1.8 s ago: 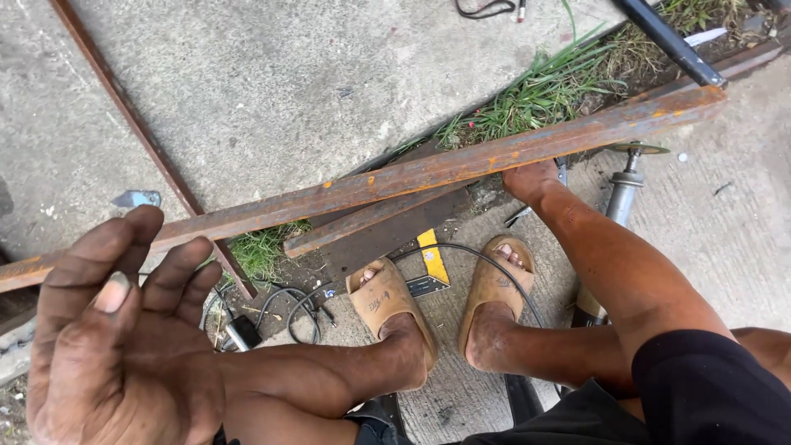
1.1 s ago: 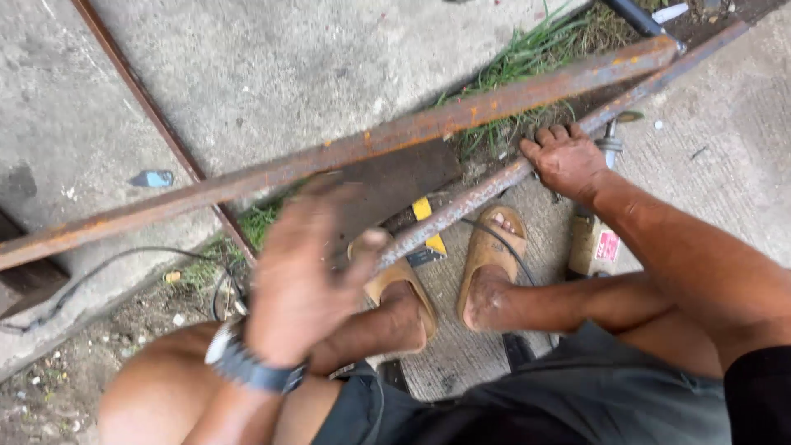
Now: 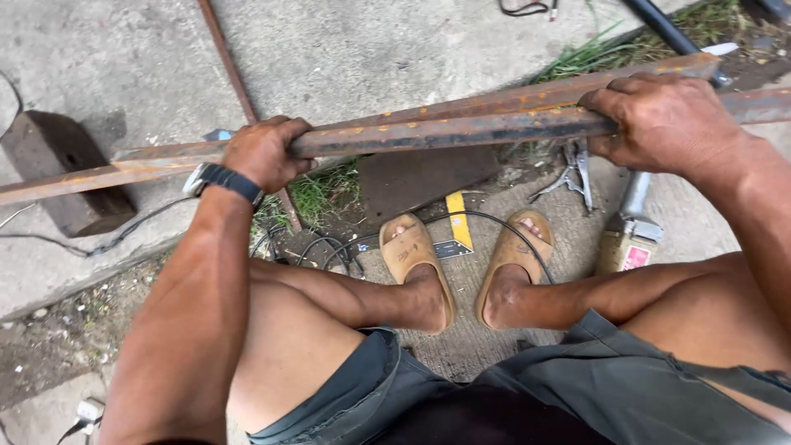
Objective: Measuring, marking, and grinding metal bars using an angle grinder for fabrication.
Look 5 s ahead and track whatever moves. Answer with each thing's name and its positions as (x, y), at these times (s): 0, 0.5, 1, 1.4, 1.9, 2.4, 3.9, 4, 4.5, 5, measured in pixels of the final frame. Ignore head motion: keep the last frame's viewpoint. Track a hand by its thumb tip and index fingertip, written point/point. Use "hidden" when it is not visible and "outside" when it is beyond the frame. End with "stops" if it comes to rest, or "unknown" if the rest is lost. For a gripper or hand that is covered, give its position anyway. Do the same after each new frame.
shorter rusty gray angle bar: (494, 129) (460, 114) (440, 116) (457, 121) (434, 123) (420, 125) stops
long rusty angle bar: (334, 131) (334, 131) (334, 131) (334, 131) (318, 142) (305, 145) (323, 137) (323, 137) (321, 138) (327, 135)
left hand: (313, 165)/(313, 136) (318, 162)/(320, 127) (310, 162)/(312, 130) (340, 171)/(342, 122) (343, 154)/(352, 128) (344, 155)/(353, 123) (346, 154)/(355, 123) (346, 154)/(354, 122) (346, 154)/(355, 120) (355, 158)/(361, 115)
right hand: (596, 142)/(591, 93) (565, 118)/(555, 80) (543, 117)/(533, 80) (511, 123)/(504, 97) (489, 136)/(484, 102) outside (706, 89)/(712, 79) (703, 90)/(708, 80) (690, 97)/(705, 77) (702, 98)/(713, 81)

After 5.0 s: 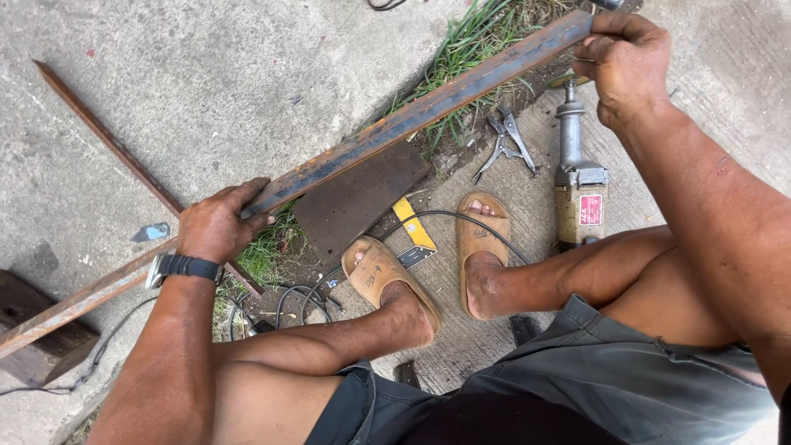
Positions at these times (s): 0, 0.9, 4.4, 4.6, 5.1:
shorter rusty gray angle bar: (319, 168) (322, 166) (302, 188) (319, 179) (319, 172)
long rusty angle bar: (216, 230) (214, 227) (207, 249) (202, 244) (216, 230)
left hand: (273, 222)/(263, 177) (281, 217)/(273, 173) (55, 311)/(28, 306) (75, 216)/(44, 204) (393, 189)/(371, 117)
right hand: (583, 47)/(587, 27) (582, 62)/(579, 31) (632, 8)/(630, 13) (611, 11)/(618, 6) (595, 17)/(598, 12)

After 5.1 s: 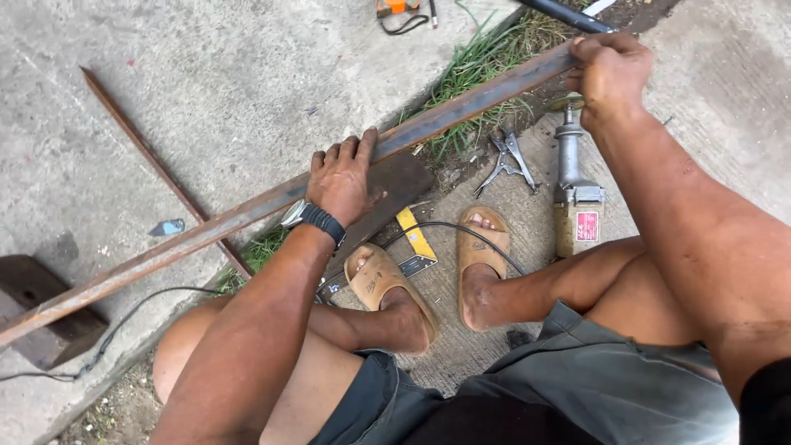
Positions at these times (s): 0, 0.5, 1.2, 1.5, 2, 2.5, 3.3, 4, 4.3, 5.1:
shorter rusty gray angle bar: (321, 177) (329, 172) (340, 175) (338, 178) (359, 176) (362, 172) (364, 163) (364, 170) stops
long rusty angle bar: (222, 227) (234, 221) (248, 221) (245, 225) (256, 230) (255, 224) (261, 215) stops
left hand: (389, 198)/(372, 130) (356, 177)/(363, 145) (362, 181)/(362, 156) (370, 187)/(363, 155) (371, 195)/(372, 151) (365, 200)/(374, 184) (363, 198)/(366, 190) (382, 168)/(364, 154) (377, 150)/(369, 158) (385, 147)/(375, 172)
right hand: (576, 48)/(578, 44) (594, 49)/(585, 47) (599, 49)/(571, 63) (575, 72)/(572, 71) (629, 62)/(606, 71) (641, 65)/(625, 38) (638, 57)/(641, 27) (614, 57)/(633, 38) (609, 63)/(630, 40) (588, 80)/(625, 51)

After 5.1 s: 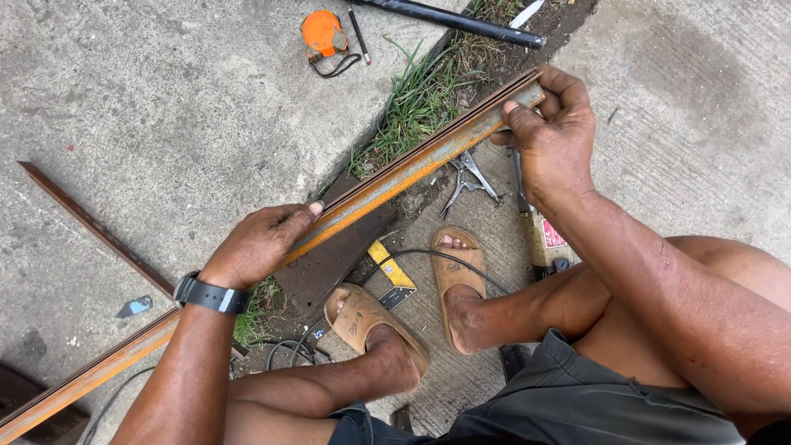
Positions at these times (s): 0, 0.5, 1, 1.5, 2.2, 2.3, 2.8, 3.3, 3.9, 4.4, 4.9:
left hand: (319, 208)/(320, 228) (334, 223)/(321, 222) (329, 251)/(318, 216) (332, 234)/(319, 212) (339, 232)/(331, 195) (340, 232)/(331, 194) (342, 232)/(332, 194) (335, 233)/(329, 198) (340, 237)/(331, 197) (342, 233)/(332, 197) (337, 230)/(329, 202)
right hand: (510, 107)/(540, 74) (496, 108)/(511, 95) (499, 103)/(513, 76) (475, 126)/(488, 85) (478, 128)/(488, 86) (478, 129)/(487, 87) (479, 128)/(490, 85) (486, 133)/(488, 88) (489, 136)/(494, 79) (487, 138)/(494, 77) (486, 131)/(493, 80)

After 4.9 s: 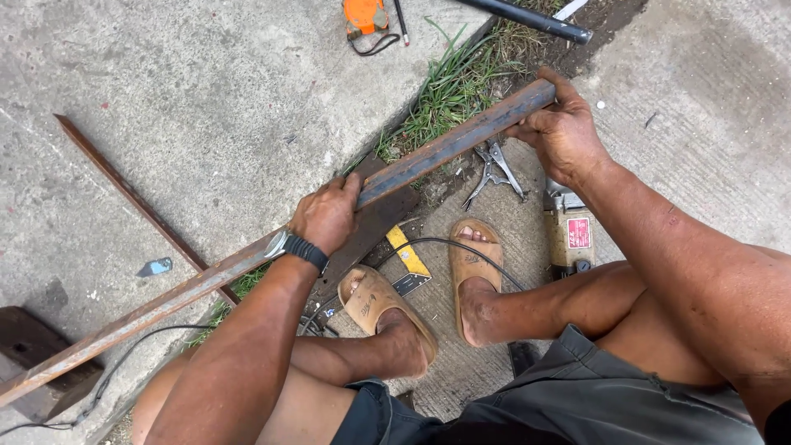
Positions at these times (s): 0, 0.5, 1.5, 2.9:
shorter rusty gray angle bar: (324, 213) (327, 215) (331, 230) (309, 256)
long rusty angle bar: (229, 271) (230, 270) (219, 294) (206, 302)
left hand: (360, 210)/(355, 182) (359, 221)/(352, 188) (113, 389)/(148, 391) (136, 304)/(133, 314)
right hand: (522, 123)/(535, 71) (489, 103)/(495, 118) (513, 122)/(519, 123) (596, 120)/(598, 123)

